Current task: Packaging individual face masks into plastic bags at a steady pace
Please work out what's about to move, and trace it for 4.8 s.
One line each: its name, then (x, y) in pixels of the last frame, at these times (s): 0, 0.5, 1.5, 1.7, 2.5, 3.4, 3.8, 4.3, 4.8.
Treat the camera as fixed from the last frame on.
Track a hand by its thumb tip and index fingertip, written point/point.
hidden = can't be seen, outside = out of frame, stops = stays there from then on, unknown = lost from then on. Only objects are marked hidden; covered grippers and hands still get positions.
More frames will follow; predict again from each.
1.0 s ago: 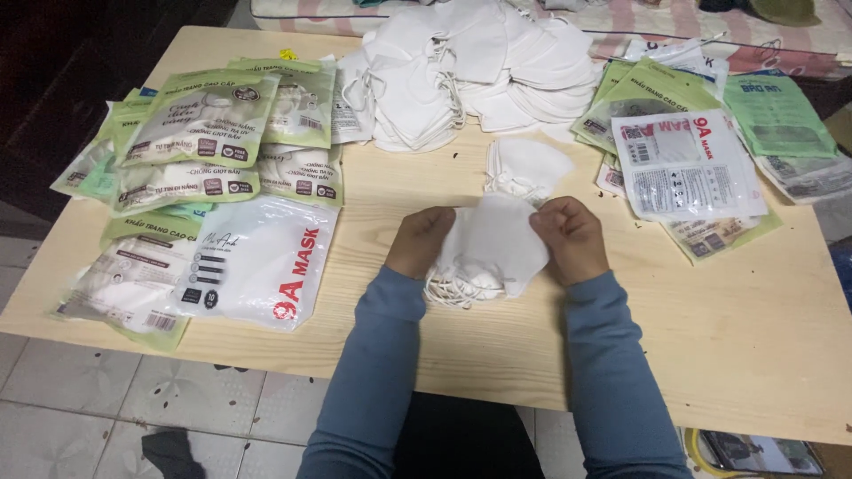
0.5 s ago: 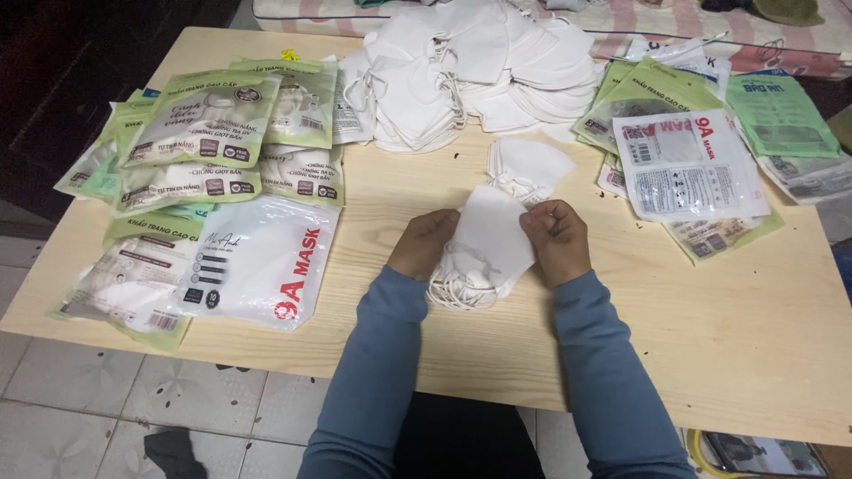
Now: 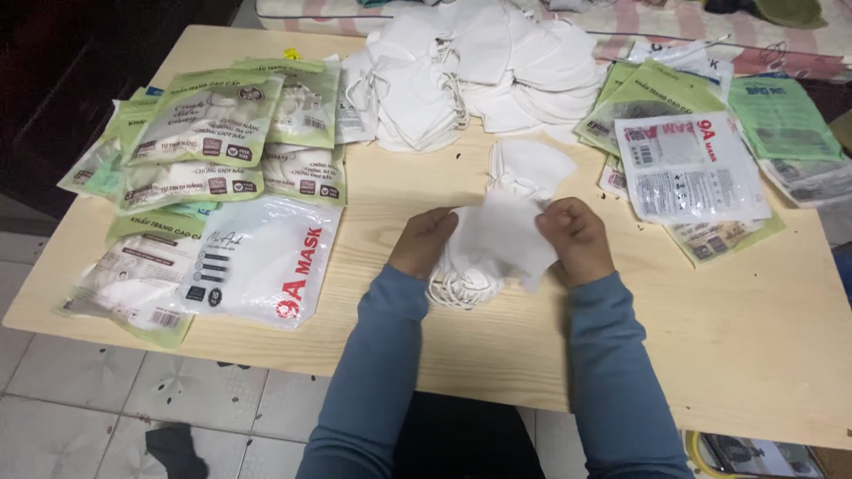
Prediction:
thick stack of white face masks: (466, 259) (476, 248) (472, 239) (476, 254) (477, 253) (477, 255) (479, 247) (478, 243) (470, 249)
small stack of white face masks: (531, 168) (531, 168) (537, 214) (542, 211) (571, 200) stops
white folded face mask: hidden hidden hidden (562, 206) (583, 195) (483, 246) (485, 239) (483, 234) hidden
white folded face mask: hidden hidden hidden hidden hidden (560, 205) (559, 203) (566, 201) (534, 219)
left hand: (456, 218)/(464, 210) (446, 212)/(445, 190) (453, 212)/(454, 193) (464, 230)/(475, 215) (466, 225)/(472, 215) (457, 220)/(459, 218) (455, 211)/(453, 204) (449, 207)/(458, 201) (459, 210)/(469, 204)
right hand: (539, 219)/(546, 215) (540, 200)/(546, 198) (574, 225)/(567, 208) (565, 212)/(599, 181) (606, 195)/(624, 192) (562, 212)/(602, 178) (572, 210)/(595, 188) (607, 189)/(616, 183) (582, 196)/(592, 194)

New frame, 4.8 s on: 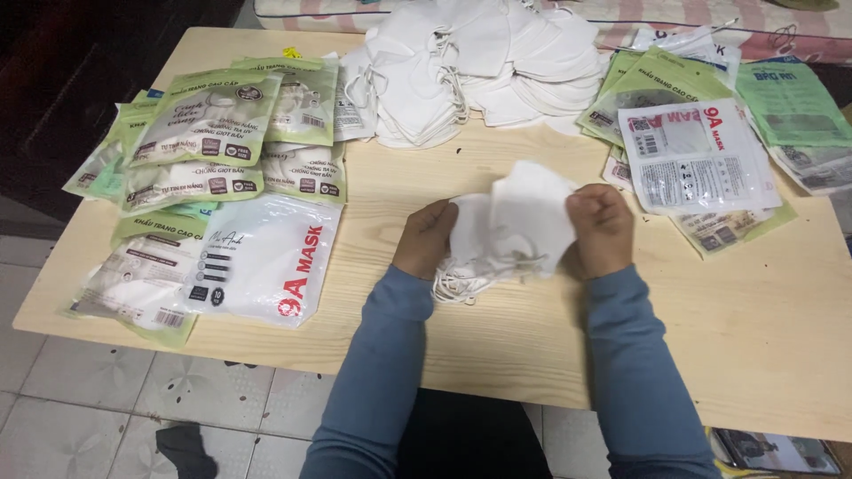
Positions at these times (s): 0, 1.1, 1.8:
thick stack of white face masks: (466, 247) (473, 255) (475, 233)
white folded face mask: (530, 217) (508, 233) (481, 224)

